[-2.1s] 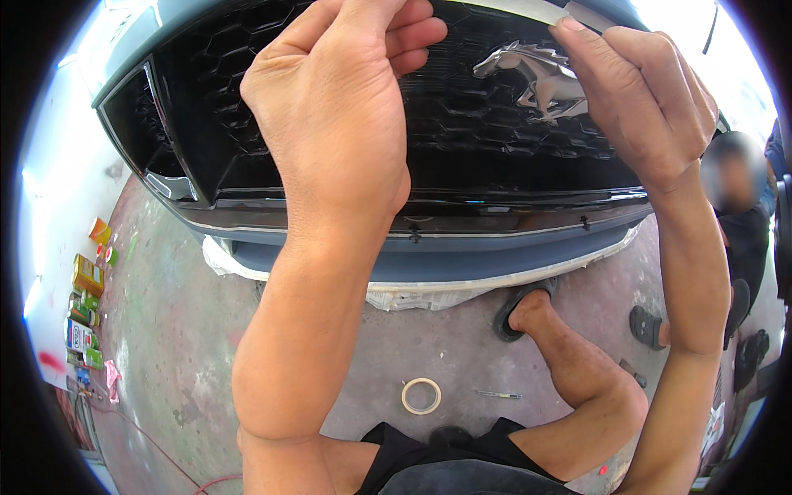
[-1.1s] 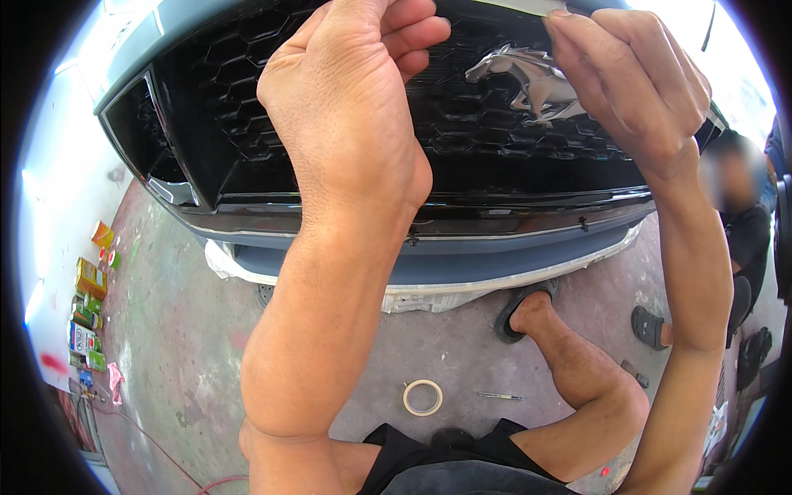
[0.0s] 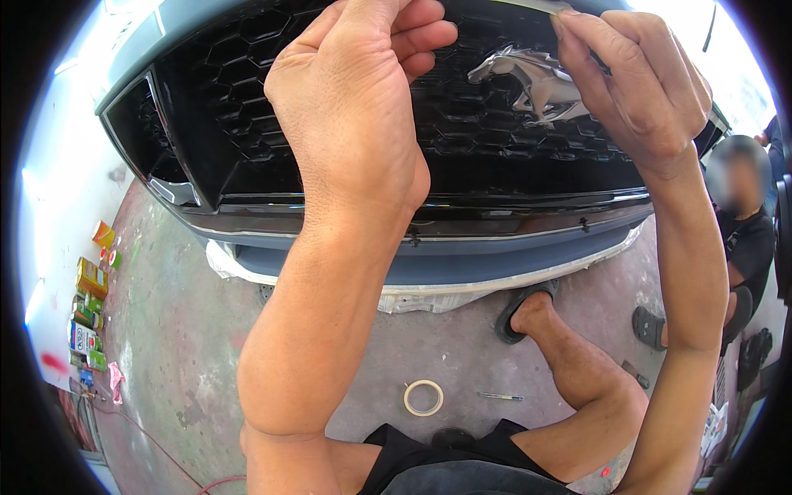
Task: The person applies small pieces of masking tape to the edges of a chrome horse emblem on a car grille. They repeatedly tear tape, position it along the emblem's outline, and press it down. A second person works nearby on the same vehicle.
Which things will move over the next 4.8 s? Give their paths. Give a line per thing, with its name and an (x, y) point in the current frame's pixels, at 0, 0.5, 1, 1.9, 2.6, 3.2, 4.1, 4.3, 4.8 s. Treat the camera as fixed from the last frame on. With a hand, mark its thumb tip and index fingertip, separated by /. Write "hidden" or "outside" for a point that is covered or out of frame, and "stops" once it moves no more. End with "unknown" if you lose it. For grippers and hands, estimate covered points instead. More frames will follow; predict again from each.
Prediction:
strip of masking tape: (522, 2) (516, 3) (505, 2) outside (499, 0) outside outside outside hidden
right hand: (575, 23)/(585, 26) (571, 25)/(578, 23) (560, 36)/(568, 20) (567, 33)/(575, 26) (571, 32)/(577, 28) (580, 19)/(585, 25) (577, 16)/(584, 23) (571, 15)/(583, 24) (571, 27)/(577, 32)

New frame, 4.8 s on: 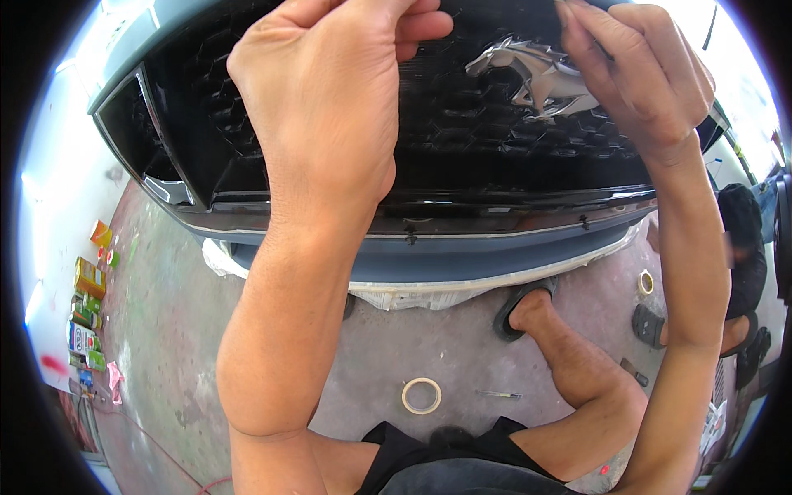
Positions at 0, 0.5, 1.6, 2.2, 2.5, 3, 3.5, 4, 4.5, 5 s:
strip of masking tape: hidden hidden (551, 0) outside outside outside outside outside outside outside
right hand: (573, 20)/(579, 25) (573, 12)/(588, 27) (573, 8)/(582, 16) (580, 9)/(588, 19) (579, 8)/(590, 20) (573, 6)/(588, 20) outside/(589, 5) outside/(589, 13) outside/(596, 3) (571, 0)/(586, 13)

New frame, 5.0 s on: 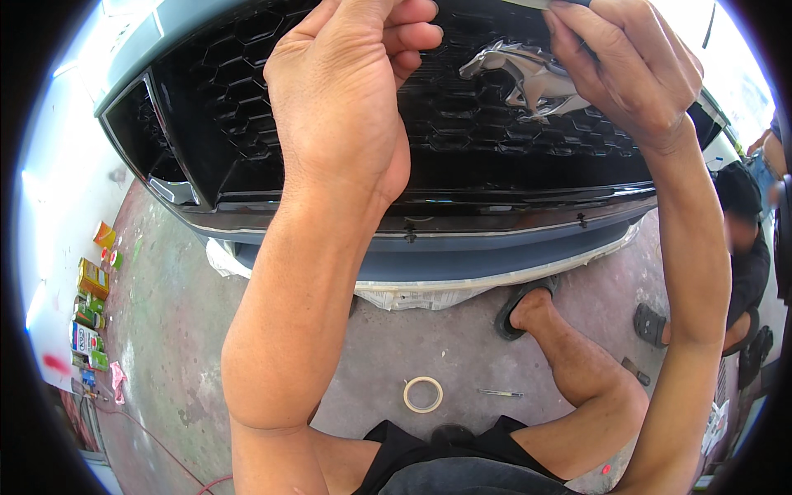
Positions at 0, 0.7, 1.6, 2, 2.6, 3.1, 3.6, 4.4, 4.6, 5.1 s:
strip of masking tape: (527, 2) (479, 5) outside outside outside outside outside outside stops
left hand: outside (376, 2)/(390, 4) unknown
right hand: (562, 1)/(576, 13) (565, 42)/(576, 36) (536, 3)/(540, 6) (544, 6)/(548, 3) (538, 11)/(536, 3) (556, 15)/(546, 4) (568, 40)/(560, 23) (552, 3)/(554, 8) (541, 17)/(547, 16) (548, 19)/(545, 12)

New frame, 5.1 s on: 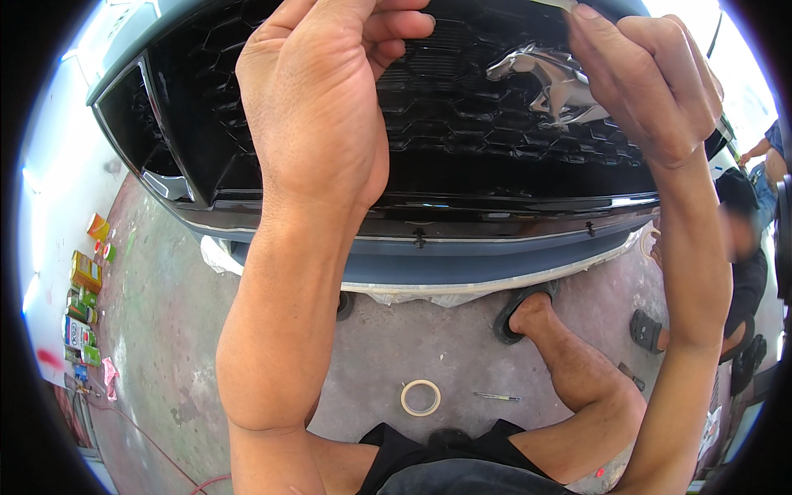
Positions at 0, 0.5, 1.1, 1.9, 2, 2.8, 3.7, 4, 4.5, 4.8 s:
strip of masking tape: (554, 2) (562, 2) outside outside outside outside outside outside (535, 0) outside
right hand: (582, 26)/(584, 20) (591, 20)/(593, 19) (588, 20)/(598, 12) (588, 28)/(595, 19) (589, 28)/(596, 19) (591, 25)/(599, 19) (591, 27)/(590, 15) (588, 27)/(591, 16) (605, 9)/(616, 24) (599, 2)/(616, 26)

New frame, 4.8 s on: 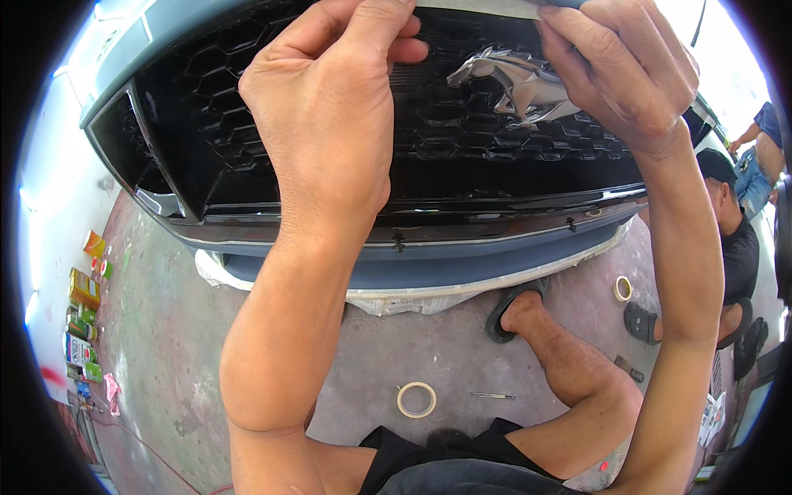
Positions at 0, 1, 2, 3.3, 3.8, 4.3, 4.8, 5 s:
strip of masking tape: (478, 5) (479, 5) (476, 5) (504, 6) (479, 4) stops
right hand: outside/(571, 22) (559, 5)/(570, 20) (557, 6)/(570, 22) (563, 7)/(567, 16) (570, 30)/(568, 33) (568, 12)/(573, 25) stops

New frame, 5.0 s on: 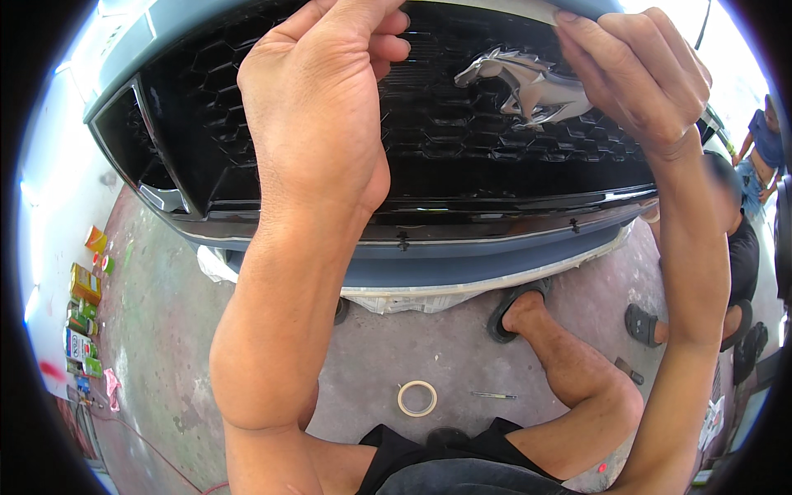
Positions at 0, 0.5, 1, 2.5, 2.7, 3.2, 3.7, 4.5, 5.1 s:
strip of masking tape: (488, 4) (493, 2) (484, 8) (483, 1) (479, 3) (466, 5) (507, 1) (487, 0) hidden
right hand: (570, 12)/(581, 27) (596, 39)/(588, 20) (520, 37)/(485, 50) (570, 23)/(564, 35) (575, 26)/(569, 46) (534, 13)/(533, 41) outside/(454, 29) (397, 15)/(402, 28) (562, 35)/(549, 48)

